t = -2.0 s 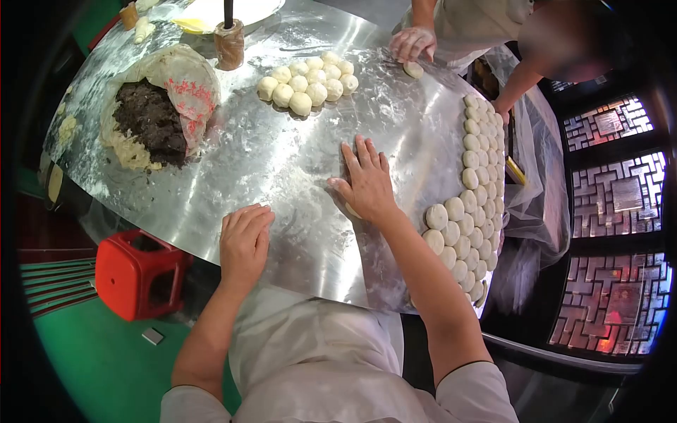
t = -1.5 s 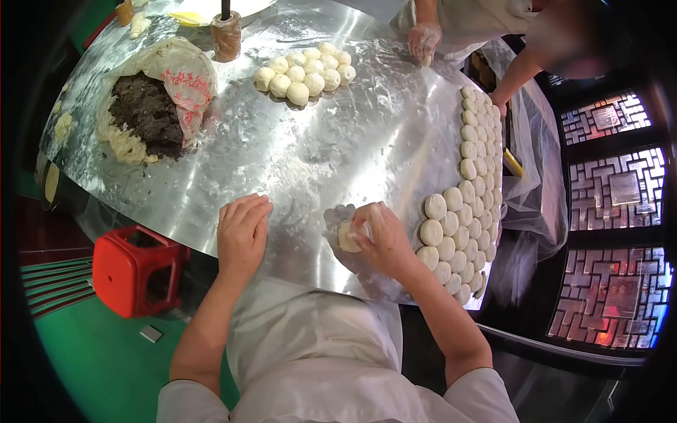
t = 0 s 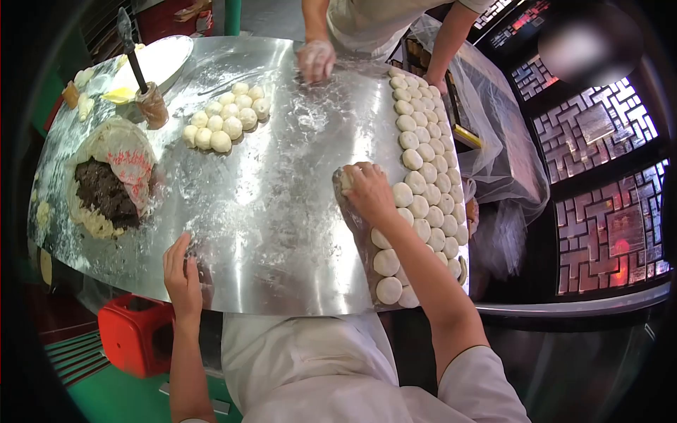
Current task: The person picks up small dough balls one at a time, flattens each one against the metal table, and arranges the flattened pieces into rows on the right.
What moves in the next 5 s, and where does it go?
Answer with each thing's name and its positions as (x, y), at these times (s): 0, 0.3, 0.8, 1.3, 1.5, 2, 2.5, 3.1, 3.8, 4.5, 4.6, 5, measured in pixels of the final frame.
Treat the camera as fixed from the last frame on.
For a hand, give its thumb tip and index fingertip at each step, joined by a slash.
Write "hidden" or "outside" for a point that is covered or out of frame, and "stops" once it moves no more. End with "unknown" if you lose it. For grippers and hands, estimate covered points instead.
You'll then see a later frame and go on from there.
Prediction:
small white dough piece: (346, 181) (397, 169) (396, 168) (386, 173) (381, 176) stops
small white dough piece: (233, 127) (233, 127) (233, 127) (233, 127) (233, 127) (256, 131) (287, 197) (295, 205) (299, 245) (382, 182) stops
right hand: (347, 192)/(347, 168) (402, 174)/(396, 158) (392, 174)/(394, 160) (381, 166)/(395, 144) (316, 146)/(321, 128) (271, 142)/(275, 120) (290, 207)/(299, 187) (305, 206)/(308, 187) (308, 246)/(309, 226) (389, 168)/(369, 168) (392, 170)/(372, 170) (244, 150)/(237, 128)

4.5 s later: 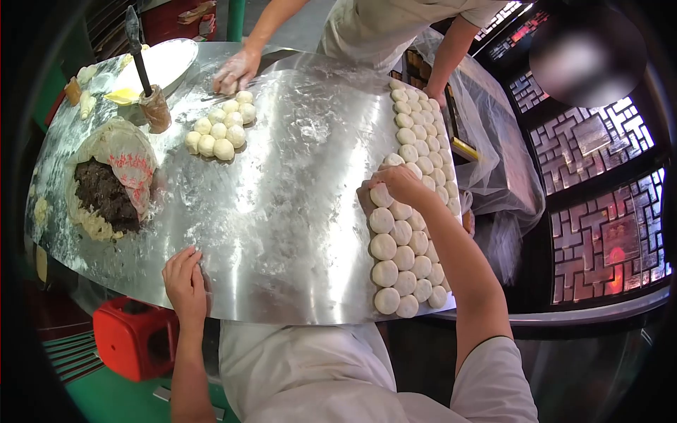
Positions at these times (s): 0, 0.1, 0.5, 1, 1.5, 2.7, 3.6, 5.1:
small white dough piece: (236, 135) (236, 135) (236, 135) (279, 200) (287, 219) (283, 260) (372, 165) (379, 171)
small white dough piece: hidden hidden (223, 149) (223, 149) (223, 149) (223, 149) (223, 149) (303, 224)
right hand: (389, 181)/(369, 180) (391, 183)/(372, 182) (247, 159)/(240, 136) (287, 208)/(286, 189) (289, 223)/(291, 207) (265, 230)/(270, 205) (385, 161)/(370, 152) (290, 234)/(300, 210)

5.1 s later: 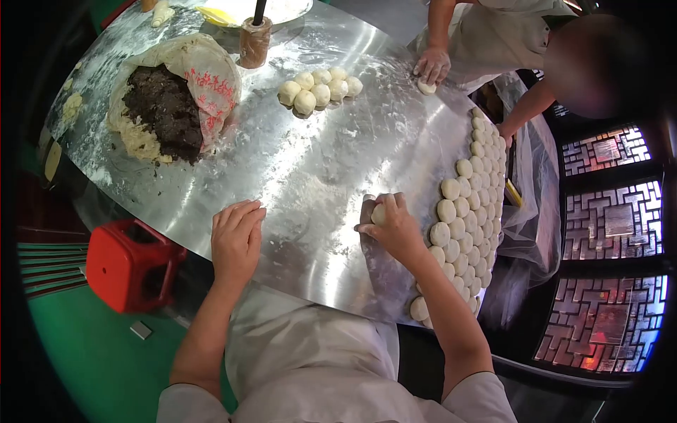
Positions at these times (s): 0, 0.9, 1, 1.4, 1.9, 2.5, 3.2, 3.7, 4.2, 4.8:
small white dough piece: (380, 215) (376, 225) (365, 246) (350, 255) (397, 286) (411, 293) stops
small white dough piece: (337, 89) (337, 89) (337, 89) (337, 89) (337, 89) (337, 89) (337, 89) (337, 89) (417, 136) (367, 213)
right hand: (363, 220)/(380, 201) (374, 234)/(385, 216) (363, 253)/(376, 237) (335, 224)/(352, 191) (396, 302)/(407, 293) (432, 307)/(439, 300) (293, 204)/(324, 169) (339, 110)/(337, 78) (409, 132)/(422, 124) (351, 215)/(367, 199)

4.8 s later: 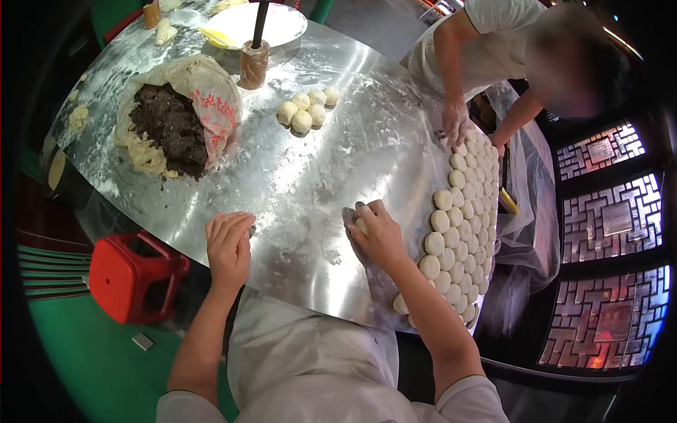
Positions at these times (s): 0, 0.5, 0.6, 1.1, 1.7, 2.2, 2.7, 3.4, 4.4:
small white dough piece: (362, 225) (363, 231) (365, 228) (358, 270) (393, 273) (412, 269) hidden hidden hidden
small white dough piece: (301, 121) (301, 121) (301, 121) (301, 121) (301, 121) (301, 121) (301, 121) (304, 123) (353, 220)
right hand: (347, 227)/(362, 212) (342, 199)/(360, 171) (350, 198)/(365, 171) (350, 261)/(357, 241) (387, 284)/(396, 272) (419, 262)/(405, 254) (393, 277)/(405, 245) (304, 137)/(311, 115) (338, 234)/(349, 214)

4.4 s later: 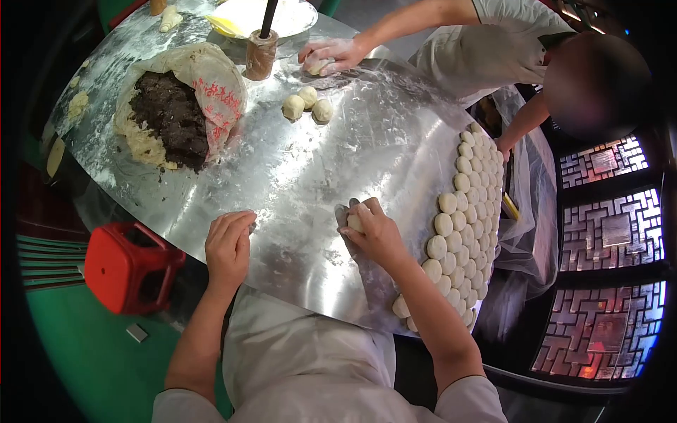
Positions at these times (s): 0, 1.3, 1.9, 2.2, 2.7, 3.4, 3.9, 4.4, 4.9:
small white dough piece: (357, 221) (341, 259) (423, 249) (420, 253) stops
small white dough piece: (323, 110) (323, 110) (323, 110) (323, 110) (323, 110) (361, 228) (356, 231) (348, 266) (347, 263)
right hand: (341, 234)/(353, 214) (327, 230)/(342, 199) (436, 253)/(428, 243) (433, 242)/(418, 236) (331, 130)/(334, 103) (346, 236)/(359, 215) (336, 197)/(357, 168) (347, 269)/(359, 255) (348, 262)/(359, 234)

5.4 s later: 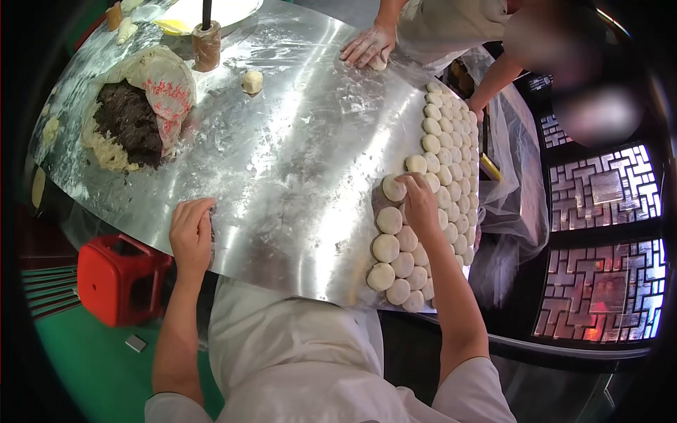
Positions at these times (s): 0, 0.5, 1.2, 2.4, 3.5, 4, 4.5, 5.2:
small white dough piece: (395, 188) (380, 192) hidden hidden (396, 193) stops
small white dough piece: (252, 81) (252, 81) (265, 88) (301, 180) (343, 202) (395, 169) (401, 170) (401, 170)
left hand: (204, 213)/(210, 200) (204, 213)/(210, 201) (204, 214)/(208, 200) (205, 214)/(209, 202) (206, 215)/(212, 203) (208, 216)/(215, 204) (215, 227)/(220, 210) (223, 227)/(226, 208)
right hand: (406, 194)/(398, 181) (375, 186)/(372, 167) (265, 98)/(271, 79) (281, 148)/(294, 121) (345, 213)/(350, 188) (406, 165)/(393, 154) (339, 279)/(337, 255) (341, 278)/(340, 258)

